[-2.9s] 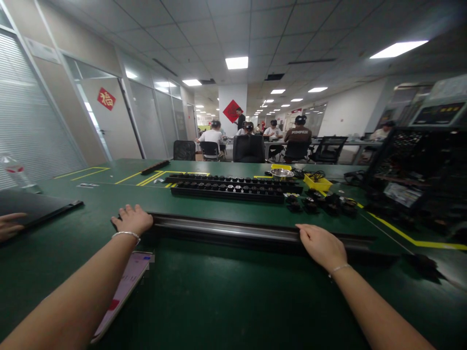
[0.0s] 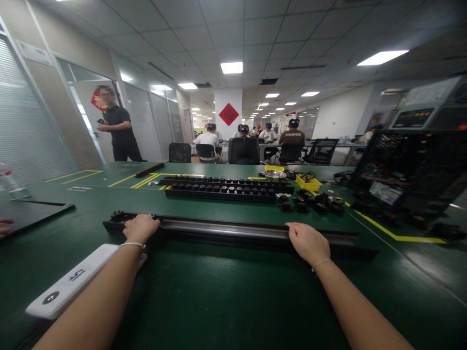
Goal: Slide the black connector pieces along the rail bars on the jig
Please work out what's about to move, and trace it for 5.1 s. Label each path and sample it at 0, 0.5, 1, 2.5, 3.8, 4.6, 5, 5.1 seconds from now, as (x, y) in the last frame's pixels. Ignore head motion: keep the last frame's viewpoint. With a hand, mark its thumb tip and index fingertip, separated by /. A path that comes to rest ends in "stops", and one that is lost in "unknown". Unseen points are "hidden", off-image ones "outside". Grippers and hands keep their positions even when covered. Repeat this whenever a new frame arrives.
black connector piece: (153, 218) (159, 219) (165, 219) (171, 219) (180, 220) (185, 220) stops
left hand: (161, 220)/(149, 217) (165, 220)/(148, 221) (169, 222)/(156, 223) (176, 221)/(165, 225) (186, 222)/(174, 225) (190, 222)/(180, 226) stops

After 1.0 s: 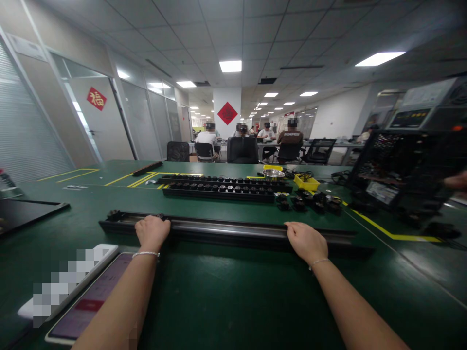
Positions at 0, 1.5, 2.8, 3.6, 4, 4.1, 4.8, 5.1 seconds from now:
black connector piece: (163, 219) (169, 219) (178, 220) (183, 220) (185, 220) (185, 220) (188, 220) (190, 220)
left hand: (167, 221)/(153, 222) (174, 221)/(162, 224) (184, 222)/(172, 225) (189, 222)/(178, 225) (191, 222)/(180, 225) (191, 222)/(181, 225) stops

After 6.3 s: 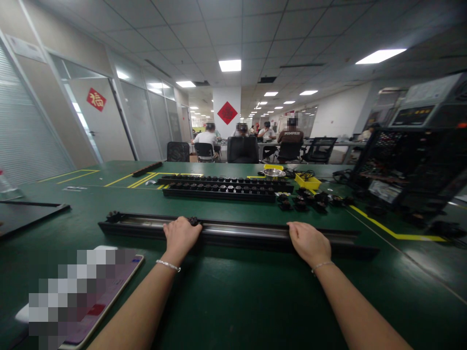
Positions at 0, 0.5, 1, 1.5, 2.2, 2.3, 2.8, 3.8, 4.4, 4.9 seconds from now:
black connector piece: (194, 222) (196, 222) (196, 222) (198, 222) (202, 223) (203, 223) (206, 223) (209, 224) (212, 224) (216, 224)
left hand: (198, 224)/(188, 224) (200, 225)/(190, 225) (201, 224)/(190, 225) (203, 224)/(192, 225) (206, 224)/(195, 224) (207, 225)/(196, 224) (211, 225)/(199, 224) (213, 226)/(204, 224) (215, 227)/(208, 226) (218, 228)/(211, 226)

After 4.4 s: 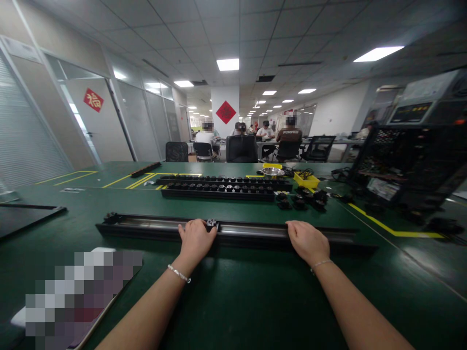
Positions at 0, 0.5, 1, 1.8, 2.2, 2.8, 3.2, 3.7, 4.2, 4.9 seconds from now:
black connector piece: (211, 224) (215, 224) (218, 225) (223, 226) (226, 226) (232, 226) (233, 227) (236, 228) (239, 227) (242, 227)
left hand: (214, 227)/(207, 226) (216, 228)/(210, 226) (218, 229)/(213, 227) (220, 229)/(220, 228) (222, 229)/(222, 228) (225, 233)/(228, 229) (226, 234)/(229, 230) (228, 237)/(232, 230) (230, 239)/(235, 231) (232, 244)/(238, 231)
right hand: (291, 224)/(286, 229) (291, 224)/(285, 228) (291, 224)/(286, 229) (290, 224)/(286, 229) (290, 224)/(286, 228) (290, 224)/(286, 229) (289, 223)/(286, 229) (288, 224)/(282, 226) (256, 234)/(255, 224) (250, 237)/(247, 228)

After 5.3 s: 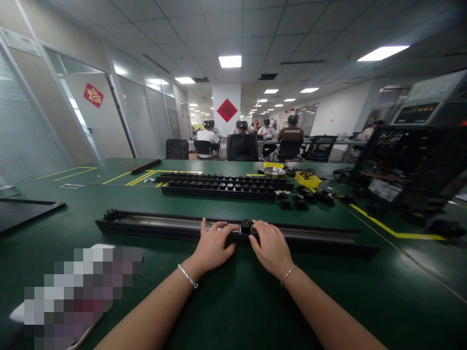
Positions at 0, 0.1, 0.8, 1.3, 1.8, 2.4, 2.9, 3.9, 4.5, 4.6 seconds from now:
black connector piece: (246, 227) (246, 226) (249, 226) (252, 226) (255, 227) (258, 227) (263, 227) (273, 227) (280, 227) (281, 227)
right hand: (253, 235)/(250, 226) (252, 234)/(251, 223) (245, 228)/(250, 223) (249, 228)/(254, 222) (252, 228)/(257, 222) (256, 227)/(260, 224) (260, 228)/(264, 226) (270, 228)/(274, 226) (276, 228)/(279, 228) (277, 228)/(281, 228)

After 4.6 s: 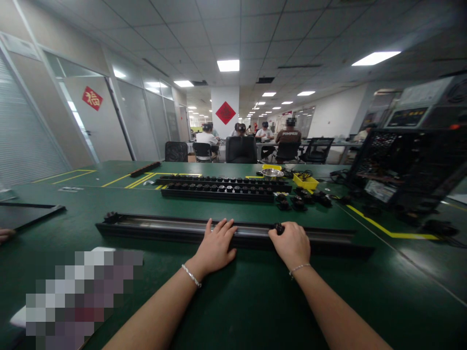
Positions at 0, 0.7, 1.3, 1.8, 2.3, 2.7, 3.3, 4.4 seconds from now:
black connector piece: (279, 228) (284, 228) (287, 228) (292, 228) (298, 229) (301, 228) (305, 228) (314, 228)
right hand: (275, 229)/(280, 229) (279, 229)/(283, 229) (283, 228)/(287, 230) (287, 228)/(291, 231) (291, 227)/(297, 230) (294, 227)/(300, 230) (298, 227)/(305, 231) (307, 227)/(314, 231)

